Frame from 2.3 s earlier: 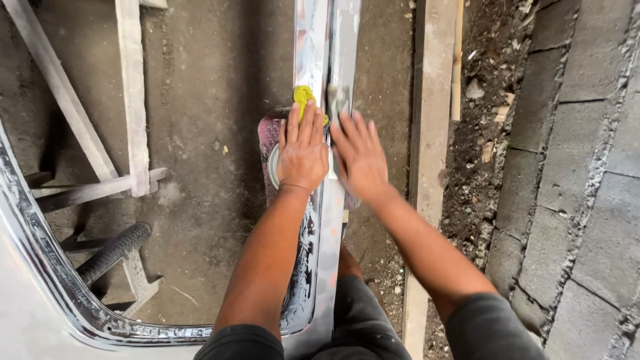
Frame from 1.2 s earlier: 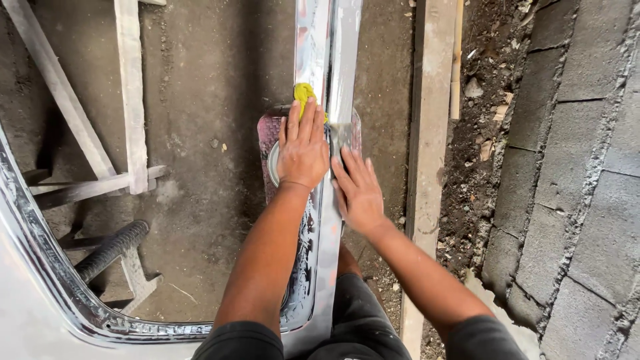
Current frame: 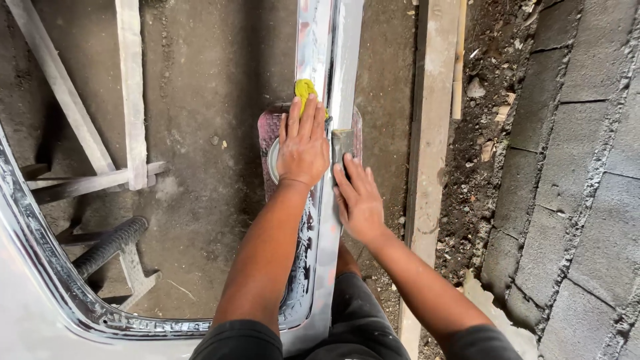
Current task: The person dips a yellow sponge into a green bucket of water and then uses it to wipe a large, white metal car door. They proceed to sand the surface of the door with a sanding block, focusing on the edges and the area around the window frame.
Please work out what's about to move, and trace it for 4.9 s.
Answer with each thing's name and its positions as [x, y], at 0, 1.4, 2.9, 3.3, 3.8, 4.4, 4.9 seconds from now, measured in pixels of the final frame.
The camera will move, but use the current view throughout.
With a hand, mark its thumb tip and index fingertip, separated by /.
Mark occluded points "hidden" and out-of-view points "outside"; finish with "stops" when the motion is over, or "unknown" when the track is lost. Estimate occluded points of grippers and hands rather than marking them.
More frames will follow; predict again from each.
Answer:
yellow sponge with dark pad: [305, 94] [306, 94] [306, 94] [307, 94] [306, 93] [306, 90] [297, 203]
gray sanding block: [343, 151] [348, 98] [353, 45] [346, 110] [341, 147] [343, 140] [334, 235]
left hand: [323, 137]/[319, 103] [322, 140]/[318, 105] [323, 137]/[319, 104] [323, 138]/[319, 105] [324, 138]/[320, 104] [325, 134]/[321, 102] [320, 250]/[316, 220]
right hand: [337, 183]/[338, 159] [342, 134]/[343, 107] [345, 89]/[346, 61] [341, 145]/[339, 121] [336, 186]/[334, 163] [332, 179]/[338, 152] [325, 262]/[329, 247]

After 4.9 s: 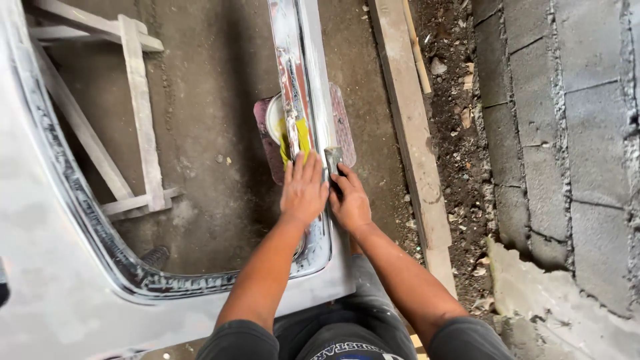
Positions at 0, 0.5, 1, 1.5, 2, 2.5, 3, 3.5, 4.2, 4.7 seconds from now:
yellow sponge with dark pad: [297, 143] [313, 200] [315, 201] [308, 179] [295, 104] [281, 13] outside outside outside outside
gray sanding block: [334, 163] [340, 211] [372, 196] [395, 173] [383, 87] outside outside outside outside outside
left hand: [325, 183]/[316, 155] [323, 232]/[326, 216] [351, 225]/[333, 198] [344, 186]/[324, 164] [335, 103]/[311, 79] [323, 13]/outside outside outside outside outside
right hand: [332, 191]/[333, 175] [341, 232]/[341, 217] [373, 215]/[372, 199] [401, 195]/[396, 179] [391, 113]/[385, 95] outside outside outside outside outside

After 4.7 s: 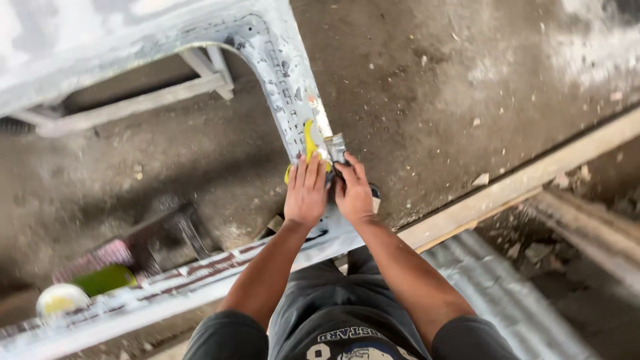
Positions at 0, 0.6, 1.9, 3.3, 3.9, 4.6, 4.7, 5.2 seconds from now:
yellow sponge with dark pad: [309, 150] [299, 141] [340, 230] [347, 223] [349, 219] [348, 227] [345, 230] [353, 225]
gray sanding block: [337, 152] [333, 108] [315, 139] [309, 119] [335, 170] [338, 189] [331, 170] [343, 191]
left hand: [329, 187]/[322, 162] [325, 124]/[305, 104] [339, 211]/[330, 219] [335, 200]/[329, 210] [339, 197]/[331, 207] [339, 208]/[333, 214] [338, 211]/[331, 215] [346, 216]/[341, 221]
right hand: [340, 180]/[338, 165] [345, 133]/[338, 117] [328, 116]/[322, 135] [324, 97]/[316, 109] [341, 146]/[339, 161] [347, 170]/[344, 187] [343, 148]/[337, 163] [351, 167]/[350, 184]

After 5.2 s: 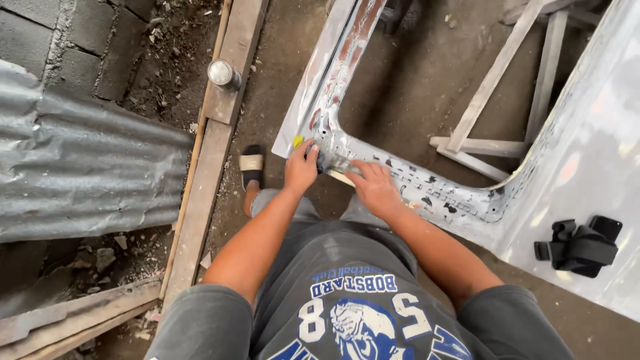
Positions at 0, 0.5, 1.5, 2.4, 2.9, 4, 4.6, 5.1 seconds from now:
yellow sponge with dark pad: [302, 146] [304, 148] [316, 149] [405, 183] [504, 201] [403, 181] [362, 150] [366, 149]
gray sanding block: [346, 165] [338, 160] [364, 170] [533, 170] [582, 191] [440, 190] [432, 175] [439, 173]
left hand: [315, 147]/[311, 140] [310, 142]/[305, 135] [350, 148]/[346, 137] [454, 179]/[449, 167] [565, 198]/[557, 186] [399, 175]/[396, 162] [357, 147]/[356, 135] [360, 168]/[361, 150]
right hand: [358, 186]/[347, 174] [350, 181]/[341, 169] [366, 190]/[359, 177] [520, 187]/[533, 170] [569, 202]/[589, 190] [447, 209]/[443, 195] [439, 198]/[436, 180] [446, 197]/[444, 180]

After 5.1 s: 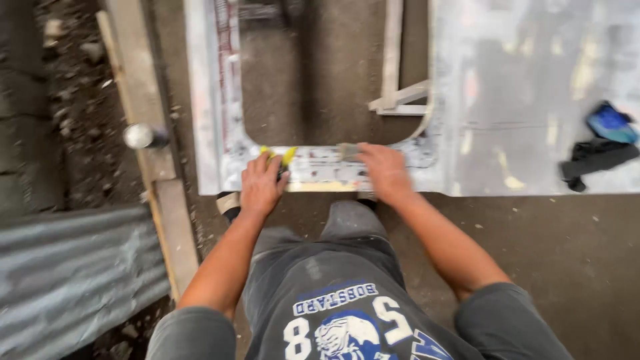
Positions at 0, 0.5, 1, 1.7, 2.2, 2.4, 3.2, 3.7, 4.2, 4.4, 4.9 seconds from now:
yellow sponge with dark pad: [280, 160] [277, 164] [280, 159] [280, 162] [279, 162] [279, 161] [319, 173] [323, 171] [301, 171] stops
gray sanding block: [353, 152] [333, 157] [316, 163] [363, 159] [322, 162] [368, 159] [342, 162] [355, 163] [325, 168] [387, 160] [365, 175]
left hand: [283, 180]/[276, 163] [283, 180]/[277, 163] [288, 179]/[281, 163] [288, 180]/[282, 162] [287, 181]/[282, 164] [288, 180]/[282, 164] [325, 187]/[323, 173] [325, 183]/[324, 164] [304, 184]/[298, 167] stops
right hand: [370, 171]/[359, 157] [352, 173]/[340, 160] [335, 177]/[322, 164] [375, 175]/[366, 162] [343, 176]/[329, 163] [380, 177]/[372, 163] [356, 181]/[350, 164] [365, 181]/[360, 165] [338, 178]/[330, 169] [396, 172]/[391, 162] [375, 183]/[370, 175]

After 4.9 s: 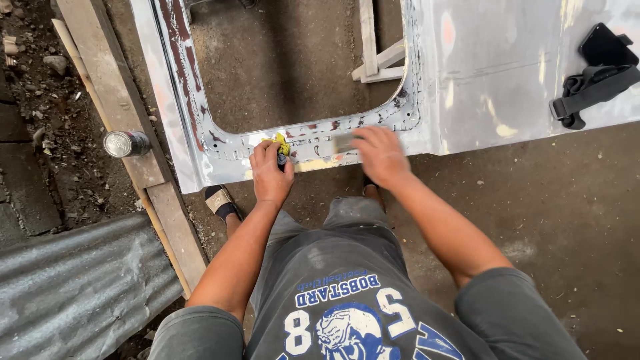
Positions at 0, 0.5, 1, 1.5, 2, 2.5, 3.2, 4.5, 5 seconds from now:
yellow sponge with dark pad: [282, 149] [279, 149] [259, 158] [357, 142] [346, 156] [344, 155] [345, 132] stops
gray sanding block: [348, 143] [337, 148] [296, 161] [367, 123] [328, 136] [332, 134] [274, 141] [280, 140] [269, 138]
left hand: [287, 162]/[278, 144] [285, 167]/[276, 147] [263, 171]/[254, 156] [358, 158]/[353, 134] [337, 176]/[324, 131] [323, 152]/[328, 135] [282, 161]/[276, 137] [317, 168]/[291, 136] [302, 165]/[278, 135]
right hand: [360, 150]/[354, 143] [352, 156]/[340, 148] [312, 171]/[300, 162] [372, 136]/[374, 124] [333, 147]/[327, 133] [323, 186]/[329, 160] [334, 149]/[336, 126] stops

